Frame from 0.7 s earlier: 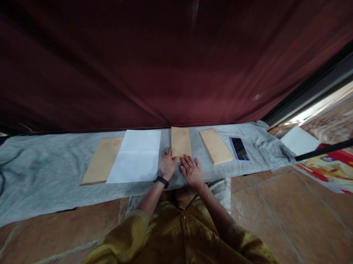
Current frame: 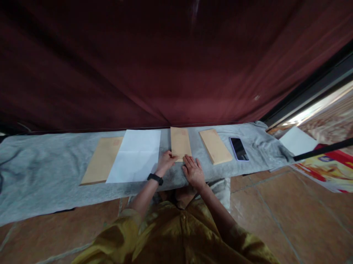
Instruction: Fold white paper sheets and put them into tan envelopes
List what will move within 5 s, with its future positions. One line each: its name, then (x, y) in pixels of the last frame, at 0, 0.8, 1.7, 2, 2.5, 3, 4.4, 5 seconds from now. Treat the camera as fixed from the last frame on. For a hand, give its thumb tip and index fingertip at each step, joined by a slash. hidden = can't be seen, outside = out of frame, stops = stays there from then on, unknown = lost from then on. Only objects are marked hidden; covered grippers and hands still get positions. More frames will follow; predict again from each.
tan envelope: (180, 144) (181, 141) (188, 138) (184, 138) (185, 145) (184, 143) (180, 144) (180, 144)
left hand: (178, 157)/(175, 157) (177, 159)/(176, 158) (182, 152)/(184, 155) (180, 164)/(184, 158) (180, 164)/(186, 162) (183, 160)/(181, 161) (179, 163)/(180, 159) (180, 170)/(180, 159)
right hand: (184, 168)/(183, 158) (189, 167)/(189, 158) (195, 154)/(191, 150) (195, 155)/(193, 153) (189, 159)/(193, 164) (188, 161)/(192, 163) (183, 168)/(180, 160) (190, 166)/(186, 159)

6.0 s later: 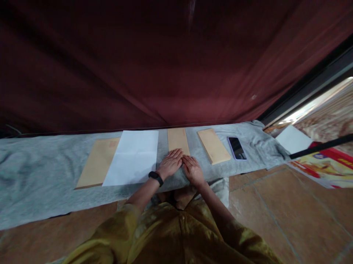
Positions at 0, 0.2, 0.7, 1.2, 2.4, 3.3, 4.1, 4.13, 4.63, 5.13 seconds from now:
left hand: (180, 160)/(184, 154) (183, 156)/(186, 150) (184, 146)/(185, 139) (186, 146)/(188, 140) (182, 167)/(184, 156) (177, 172)/(175, 161) (180, 172)/(180, 161) (180, 172)/(180, 161) (177, 171)/(174, 161) (177, 171)/(174, 160)
right hand: (184, 165)/(180, 159) (184, 165)/(180, 159) (184, 165)/(180, 158) (184, 165)/(180, 158) (186, 165)/(182, 158) (184, 165)/(182, 157) (182, 168)/(180, 160) (183, 167)/(180, 159) (191, 162)/(190, 156) (188, 157)/(188, 156)

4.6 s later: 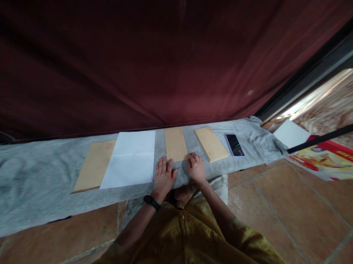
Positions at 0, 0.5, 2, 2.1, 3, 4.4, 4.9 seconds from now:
tan envelope: (175, 144) (175, 143) (211, 137) (211, 138) (211, 141) stops
left hand: (175, 170)/(171, 160) (175, 170)/(172, 160) (211, 154)/(210, 151) (211, 155)/(210, 152) (208, 157)/(206, 152) (208, 163)/(209, 151) (201, 180)/(205, 173)
right hand: (189, 161)/(188, 155) (186, 156)/(186, 155) (229, 149)/(226, 148) unknown

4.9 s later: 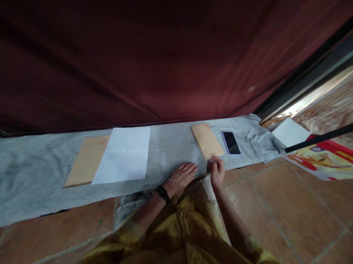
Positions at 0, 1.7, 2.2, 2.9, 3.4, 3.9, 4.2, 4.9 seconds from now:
white paper sheet: (125, 153) (162, 157) (163, 156) (157, 146) (153, 125) (156, 135) (156, 142) (152, 153)
left hand: (194, 177)/(199, 171) (146, 170)/(143, 160) (148, 155)/(146, 154) (144, 148)/(144, 148) (135, 132)/(133, 131) (143, 150)/(142, 149) (145, 158)/(144, 158) (139, 164)/(134, 162)
right hand: (214, 162)/(212, 158) (185, 163)/(185, 167) (181, 152)/(183, 154) (179, 144)/(182, 147) (181, 124)/(184, 128) (177, 142)/(179, 146) (176, 150)/(177, 153) (175, 158)/(175, 159)

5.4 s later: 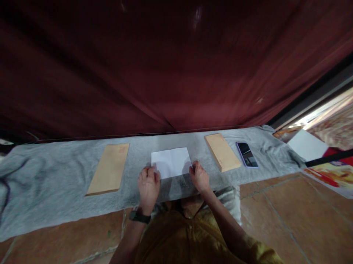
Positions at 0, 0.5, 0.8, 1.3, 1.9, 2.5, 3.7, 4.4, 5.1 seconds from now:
left hand: (157, 174)/(156, 167) (171, 166)/(171, 154) (169, 166)/(169, 155) (166, 164)/(162, 154) (177, 162)/(175, 153) (166, 164)/(161, 155) (164, 168)/(162, 158) (166, 166)/(162, 157) (173, 162)/(169, 153)
right hand: (192, 168)/(193, 165) (173, 155)/(169, 151) (169, 159)/(168, 153) (175, 161)/(175, 153) (180, 163)/(180, 153) (180, 162)/(180, 153) (171, 162)/(171, 153) (181, 162)/(182, 153) (181, 162)/(182, 153)

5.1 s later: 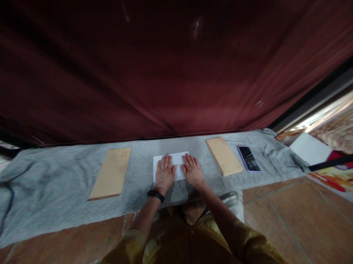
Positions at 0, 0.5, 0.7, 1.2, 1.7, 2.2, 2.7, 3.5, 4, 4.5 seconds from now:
left hand: (175, 167)/(171, 157) (167, 168)/(161, 159) (164, 170)/(158, 160) (163, 171)/(157, 161) (163, 171)/(157, 161) (163, 171)/(157, 162) (161, 171)/(157, 162) (162, 166)/(165, 163) (157, 169)/(159, 163) (154, 166)/(155, 159)
right hand: (183, 166)/(183, 157) (183, 166)/(184, 157) (186, 166)/(190, 157) (170, 171)/(169, 162) (183, 169)/(187, 158) (190, 166)/(191, 163) (190, 163)/(190, 163) (168, 172)/(164, 169) (170, 176)/(165, 173) (175, 174)/(170, 168)

